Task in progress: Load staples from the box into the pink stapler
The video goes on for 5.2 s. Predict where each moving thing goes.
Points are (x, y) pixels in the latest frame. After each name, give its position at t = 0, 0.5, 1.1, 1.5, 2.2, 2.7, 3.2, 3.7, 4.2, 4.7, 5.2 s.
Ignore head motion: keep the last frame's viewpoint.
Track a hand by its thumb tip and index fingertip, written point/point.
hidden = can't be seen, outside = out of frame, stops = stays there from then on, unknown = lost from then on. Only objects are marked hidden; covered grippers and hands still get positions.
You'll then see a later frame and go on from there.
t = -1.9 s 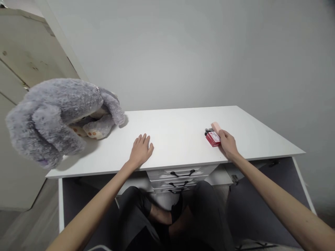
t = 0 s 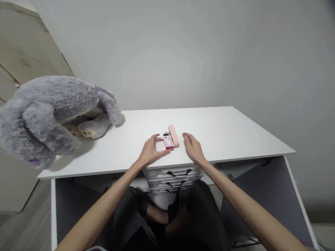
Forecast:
red and white staple box: (168, 141) (150, 140) (127, 135) (135, 136) (144, 133) stops
red and white staple box: (169, 144) (150, 144) (127, 138) (130, 140) (133, 139) stops
red and white staple box: (169, 147) (150, 146) (127, 141) stops
black binder clips: (166, 134) (166, 134) (166, 134) (166, 134) (166, 134) (166, 134) (160, 132) (140, 126) (133, 126) stops
left hand: (169, 151)/(161, 134) (152, 149)/(142, 136) (131, 143)/(123, 138) (130, 143)/(124, 138) (128, 144)/(124, 137) (163, 146)/(164, 133) (162, 139)/(164, 132) (148, 134)/(146, 125) (144, 132)/(140, 123) (162, 140)/(163, 133) (166, 140)/(166, 138)
right hand: (185, 136)/(182, 134) (186, 136)/(182, 134) (185, 137)/(182, 135) (185, 137)/(183, 135) (185, 137)/(182, 135) (185, 137)/(182, 135) (185, 137)/(181, 135) (184, 137)/(181, 135) (184, 137)/(181, 135) (173, 140)/(174, 134) (169, 142)/(168, 136)

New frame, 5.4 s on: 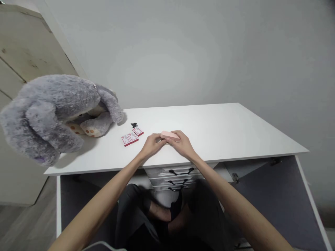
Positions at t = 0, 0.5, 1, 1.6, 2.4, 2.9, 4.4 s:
pink stapler: (170, 136) (171, 136) (176, 134) (178, 135) (177, 135) (175, 137) (158, 128)
left hand: (168, 140)/(168, 139) (171, 141)/(171, 140) (177, 142)/(176, 140) (173, 140)/(177, 138) (173, 141)/(175, 140) (154, 130)/(151, 133) (154, 130)/(153, 136)
right hand: (167, 139)/(169, 135) (170, 137)/(170, 134) (176, 133)/(175, 131) (178, 132)/(176, 130) (177, 133)/(175, 132) (175, 134)/(174, 132) (162, 131)/(159, 123)

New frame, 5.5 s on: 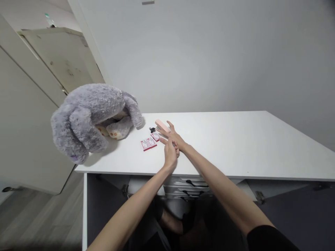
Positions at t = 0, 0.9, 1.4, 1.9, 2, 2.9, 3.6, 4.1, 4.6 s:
red and white staple box: (155, 137) (168, 141) (189, 145) (188, 146) (187, 146) (183, 144) (189, 149) (190, 147) (193, 145)
left hand: (171, 135)/(175, 145) (175, 137)/(176, 146) (182, 141)/(182, 145) (194, 150)/(182, 143) (194, 149)/(183, 142) (186, 148)/(181, 141) (192, 149)/(187, 146) (194, 149)/(187, 139) (176, 139)/(179, 136)
right hand: (161, 139)/(157, 130) (179, 149)/(172, 144) (194, 150)/(190, 148) (201, 151)/(193, 143) (200, 151)/(194, 143) (200, 148)/(196, 143) (196, 149)/(193, 142) (197, 147)/(196, 140) (201, 143)/(202, 138)

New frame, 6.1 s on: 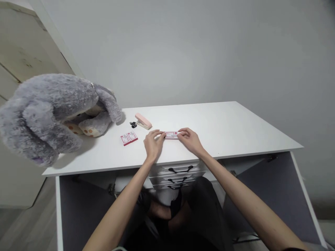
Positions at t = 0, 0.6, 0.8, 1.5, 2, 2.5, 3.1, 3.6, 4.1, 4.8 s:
left hand: (164, 133)/(165, 133) (163, 133)/(163, 134) (165, 134)/(164, 135) (159, 131)/(160, 130) (164, 133)/(164, 133) (163, 134)/(165, 133) (162, 133)/(165, 136) (162, 133)/(164, 138) (163, 134)/(164, 133) (174, 140)/(168, 129)

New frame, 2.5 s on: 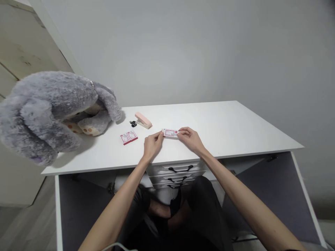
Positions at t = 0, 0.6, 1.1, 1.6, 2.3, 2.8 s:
left hand: (163, 133)/(165, 132) (162, 132)/(165, 135) (162, 132)/(163, 137) (163, 133)/(164, 132) (174, 139)/(168, 128) (175, 143)/(167, 128)

